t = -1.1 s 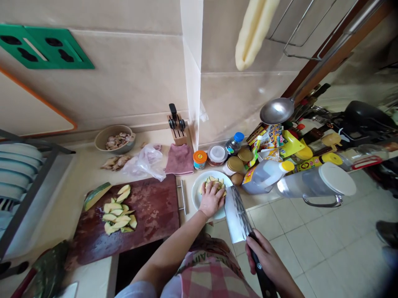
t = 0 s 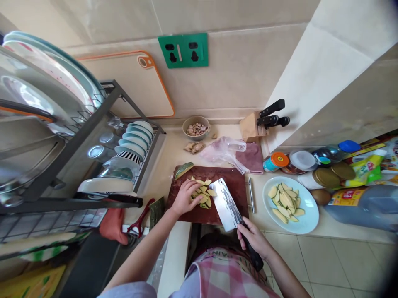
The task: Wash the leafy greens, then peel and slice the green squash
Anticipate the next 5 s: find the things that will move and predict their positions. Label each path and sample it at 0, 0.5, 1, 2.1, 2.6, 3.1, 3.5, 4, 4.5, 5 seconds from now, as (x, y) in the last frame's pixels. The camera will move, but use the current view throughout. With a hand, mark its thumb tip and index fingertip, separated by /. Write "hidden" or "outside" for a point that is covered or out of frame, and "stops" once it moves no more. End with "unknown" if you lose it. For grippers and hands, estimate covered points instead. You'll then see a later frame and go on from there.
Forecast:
steel cleaver with black handle: (235, 218) (225, 214) (226, 219) (339, 248) (349, 257) (355, 259) (362, 263) (299, 228) (234, 203) (220, 201)
pile of squash slices: (203, 195) (202, 191) (202, 192) (291, 200) (289, 198) (288, 201) stops
left hand: (203, 198)/(203, 185) (213, 201)/(210, 186) (212, 198)/(205, 184) (302, 207)/(298, 196) (314, 212)/(316, 201) (313, 220)/(314, 216) (268, 202)/(269, 199) (219, 196)/(218, 190) (190, 187)/(190, 180) (199, 189)/(195, 177)
right hand: (238, 223)/(240, 229) (226, 220)/(229, 224) (226, 222)/(229, 227) (338, 254)/(338, 263) (351, 264)/(347, 270) (359, 269)/(353, 272) (367, 273)/(356, 271) (306, 244)/(304, 246) (237, 208)/(240, 213) (222, 206)/(226, 209)

